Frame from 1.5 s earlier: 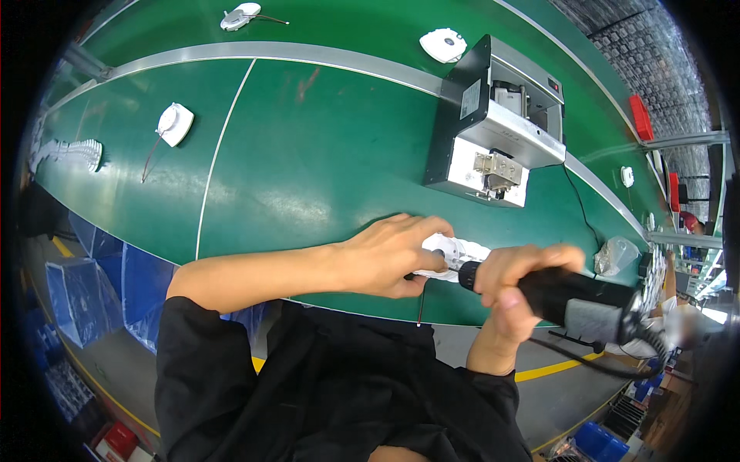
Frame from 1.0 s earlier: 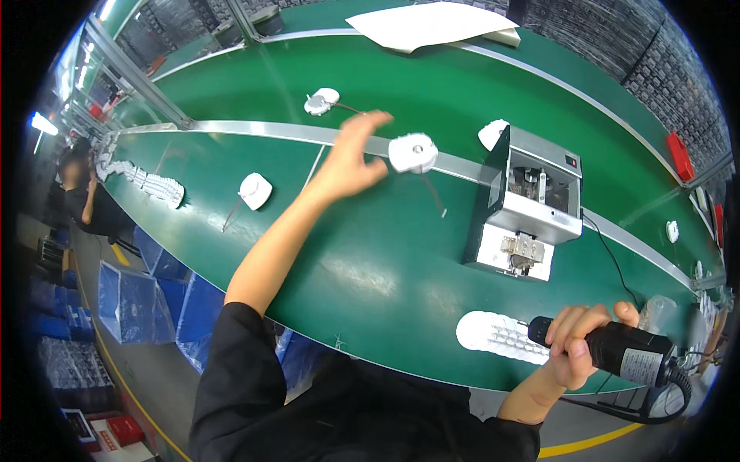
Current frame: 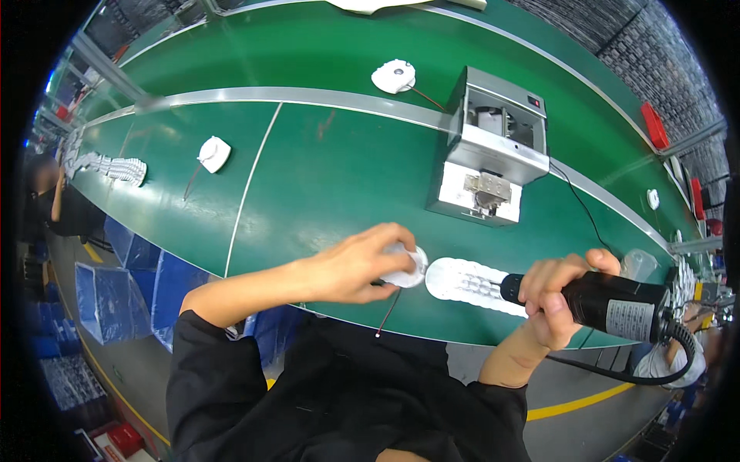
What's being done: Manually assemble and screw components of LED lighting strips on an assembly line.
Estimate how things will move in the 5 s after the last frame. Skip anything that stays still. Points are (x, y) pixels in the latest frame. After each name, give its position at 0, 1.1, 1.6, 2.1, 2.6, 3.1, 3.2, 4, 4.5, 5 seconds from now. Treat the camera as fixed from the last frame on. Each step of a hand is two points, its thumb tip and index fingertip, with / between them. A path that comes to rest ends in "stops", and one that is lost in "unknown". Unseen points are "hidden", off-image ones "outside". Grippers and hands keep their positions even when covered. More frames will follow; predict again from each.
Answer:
black electric screwdriver: (595, 301) (574, 248) (555, 271) (560, 252) (580, 195) (548, 297) (544, 309) (587, 314) (583, 323) (587, 327)
white LED module with wire: (405, 266) (446, 278) (447, 278) (450, 279) (448, 279) (449, 280) (449, 280) (365, 103) (440, 75) (440, 75)
white LED module with wire: (214, 154) (214, 154) (214, 154) (214, 154) (214, 154) (214, 154) (214, 154) (214, 154) (266, 166) (333, 201)
left hand: (391, 286)/(410, 266) (438, 300)/(449, 294) (440, 301)/(448, 295) (438, 302)/(449, 296) (434, 301)/(448, 295) (435, 302)/(450, 296) (435, 303)/(450, 296) (318, 139)/(312, 93) (263, 150)/(271, 141) (334, 209)/(333, 194)
right hand: (547, 297)/(598, 243) (536, 231)/(576, 195) (504, 262)/(546, 232) (514, 250)/(551, 210) (539, 189)/(566, 152) (495, 289)/(537, 263) (490, 298)/(532, 276) (553, 314)/(604, 270) (537, 316)/(584, 279) (539, 322)/(585, 285)

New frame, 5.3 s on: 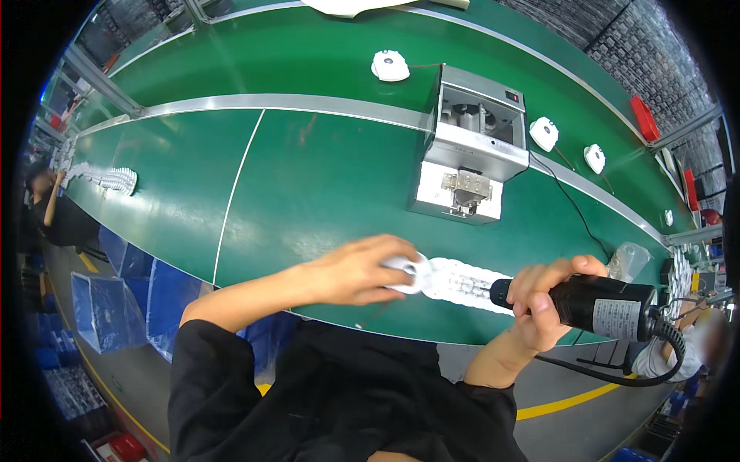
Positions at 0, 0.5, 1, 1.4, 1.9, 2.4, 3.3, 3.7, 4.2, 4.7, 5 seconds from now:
black electric screwdriver: (580, 303) (580, 301) (576, 193) (548, 161) (498, 242) (498, 230) (473, 264) (465, 304) (563, 271) (488, 170) (488, 170)
white LED module with wire: (407, 273) (442, 280) (425, 274) (417, 272) (420, 273) (425, 275) (429, 276) (430, 279) (400, 262) (492, 80) (492, 80)
left hand: (393, 294)/(404, 279) (431, 301)/(446, 293) (418, 297)/(427, 290) (412, 296)/(422, 289) (414, 294)/(424, 289) (416, 297)/(424, 291) (415, 297)/(425, 291) (411, 299)/(425, 293) (382, 274)/(417, 249) (325, 141)/(332, 99) (317, 156)/(324, 124)
right hand: (533, 298)/(582, 258) (536, 299)/(585, 261) (554, 170)/(585, 133) (512, 157)/(535, 123) (474, 245)/(514, 213) (475, 242)/(513, 200) (475, 274)/(521, 241) (443, 297)/(488, 281) (562, 274)/(607, 214) (465, 319)/(532, 289) (554, 331)/(557, 326)

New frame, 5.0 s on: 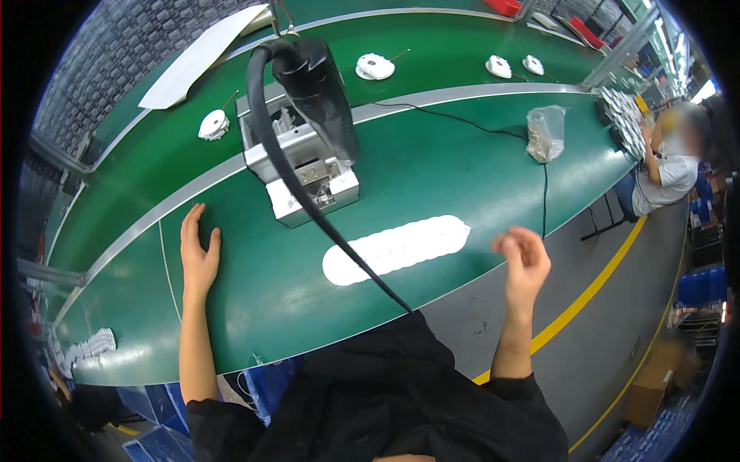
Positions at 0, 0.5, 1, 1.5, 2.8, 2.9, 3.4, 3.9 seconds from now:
left hand: (213, 232)/(201, 204) (228, 249)/(223, 229) (228, 239)/(225, 225) (215, 220)/(211, 203) (216, 209)/(209, 193) (214, 213)/(208, 198) (216, 219)/(209, 202) (217, 222)/(208, 206)
right hand: (507, 243)/(508, 237) (505, 211)/(506, 207) outside outside outside outside outside outside

